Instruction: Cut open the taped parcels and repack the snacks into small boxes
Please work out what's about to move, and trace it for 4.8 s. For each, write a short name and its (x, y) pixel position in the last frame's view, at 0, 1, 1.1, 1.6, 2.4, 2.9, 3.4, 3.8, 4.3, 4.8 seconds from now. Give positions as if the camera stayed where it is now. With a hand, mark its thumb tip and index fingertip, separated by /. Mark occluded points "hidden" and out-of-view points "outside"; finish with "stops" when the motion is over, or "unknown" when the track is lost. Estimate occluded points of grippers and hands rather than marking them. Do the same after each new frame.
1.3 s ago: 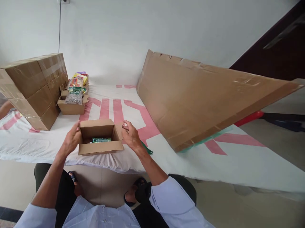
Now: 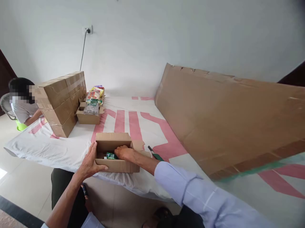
small cardboard box with notched flaps: (117, 154) (115, 153) (115, 153) (115, 153) (115, 153) (113, 148) (114, 145) (114, 147) (112, 149) (101, 141)
green and white snack packet: (111, 156) (108, 126) (108, 126) (110, 125) (117, 126) (136, 130) (142, 126) (146, 130) (122, 137) (105, 132)
left hand: (106, 167)/(97, 140) (107, 130)/(110, 124) (107, 129)/(110, 122) (107, 128)/(109, 121) (111, 140)/(111, 129) (104, 151)/(104, 155) (103, 141)/(102, 129) (104, 141)/(103, 134) (100, 153)/(103, 142) (89, 144)/(93, 132)
right hand: (115, 156)/(113, 155) (106, 138)/(105, 125) (105, 137)/(106, 124) (104, 136)/(108, 124) (112, 133)/(113, 128) (131, 138)/(129, 136) (137, 134)/(134, 134) (138, 137)/(135, 134) (118, 144)/(120, 139) (104, 140)/(107, 128)

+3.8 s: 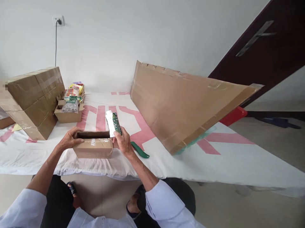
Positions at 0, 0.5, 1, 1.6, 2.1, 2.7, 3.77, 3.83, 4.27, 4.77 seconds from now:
small cardboard box with notched flaps: (93, 144) (93, 146) (81, 140) (75, 136) (69, 130) (69, 129) (67, 125) stops
green and white snack packet: (113, 124) (94, 133) (80, 130) (68, 121) (68, 121) (69, 118) (69, 116) stops
left hand: (85, 140)/(83, 133) (83, 152)/(84, 141) (71, 145)/(74, 133) (65, 141)/(70, 130) (66, 136)/(65, 121) (72, 129)/(67, 118) (72, 128)/(66, 115) (72, 127)/(65, 115) (71, 127)/(65, 115) (74, 124)/(65, 115)
right hand: (114, 131)/(112, 129) (98, 140)/(99, 136) (85, 139)/(87, 126) (86, 145)/(92, 130) (79, 140)/(83, 125) (79, 142)/(81, 130) unknown

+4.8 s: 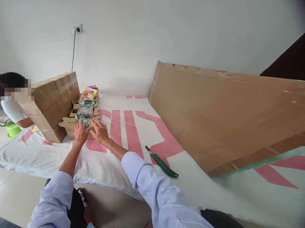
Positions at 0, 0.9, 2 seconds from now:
left hand: (88, 128)/(80, 118) (88, 127)/(71, 126) (88, 125)/(76, 120)
right hand: (91, 131)/(90, 123) (123, 158)/(120, 150) (141, 170)/(139, 163)

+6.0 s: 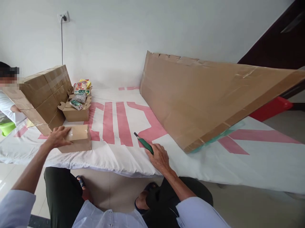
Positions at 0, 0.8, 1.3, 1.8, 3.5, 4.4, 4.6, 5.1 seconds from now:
green utility knife: (146, 145) (146, 144) (147, 143) (144, 142) (142, 134) (106, 134) (104, 134) (103, 134)
small taped cardboard parcel: (75, 138) (104, 144) (104, 145) (103, 142) (102, 139) (104, 147) stops
left hand: (72, 143)/(72, 129) (90, 142)/(89, 133) (88, 142)/(85, 137) (86, 137)/(85, 136) (86, 136)/(86, 133) (87, 144)/(88, 139) stops
right hand: (147, 149)/(147, 145) (149, 149)/(149, 147) (151, 148)/(149, 145) (148, 148)/(147, 145) (140, 141)/(139, 141) (107, 137)/(110, 139) stops

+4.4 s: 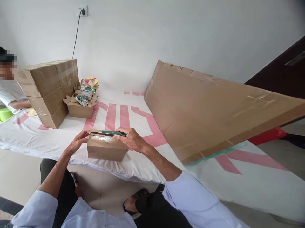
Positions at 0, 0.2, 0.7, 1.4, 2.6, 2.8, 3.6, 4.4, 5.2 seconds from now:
green utility knife: (111, 133) (109, 133) (108, 131) (110, 128) (120, 129) (119, 129) (123, 130) (130, 132) (144, 134)
left hand: (89, 139)/(91, 135) (90, 138)/(91, 135) (91, 138)/(92, 135) (91, 135)/(92, 134) (92, 135)/(92, 135) stops
right hand: (113, 136)/(114, 138) (111, 136)/(110, 137) (111, 135)/(112, 138) (110, 130)/(114, 133) (118, 132)/(123, 136) (117, 132)/(122, 136) (124, 133)/(131, 139) (127, 135)/(128, 139) (142, 137)/(143, 141)

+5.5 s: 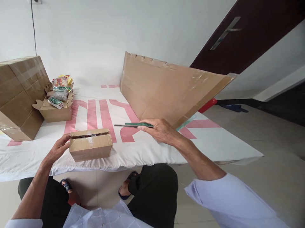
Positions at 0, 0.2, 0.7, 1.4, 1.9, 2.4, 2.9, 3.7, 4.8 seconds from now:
green utility knife: (135, 125) (127, 132) (121, 140) (126, 145) (131, 149) (131, 149) (131, 149) (131, 149) hidden
small taped cardboard parcel: hidden hidden hidden hidden hidden outside outside (37, 145) (26, 151)
left hand: (72, 142)/(76, 136) (72, 145)/(76, 135) (75, 155)/(74, 128) (76, 152)/(75, 130) (79, 144)/(74, 134) (67, 139)/(68, 128) (62, 139)/(59, 134) (57, 137)/(55, 134) (69, 147)/(68, 148)
right hand: (137, 126)/(134, 126) (133, 137)/(129, 132) (116, 142)/(116, 133) (101, 148)/(95, 124) (93, 140)/(94, 126) (106, 129)/(102, 122) (109, 134)/(105, 132) (106, 139)/(105, 132) (98, 136)/(96, 135)

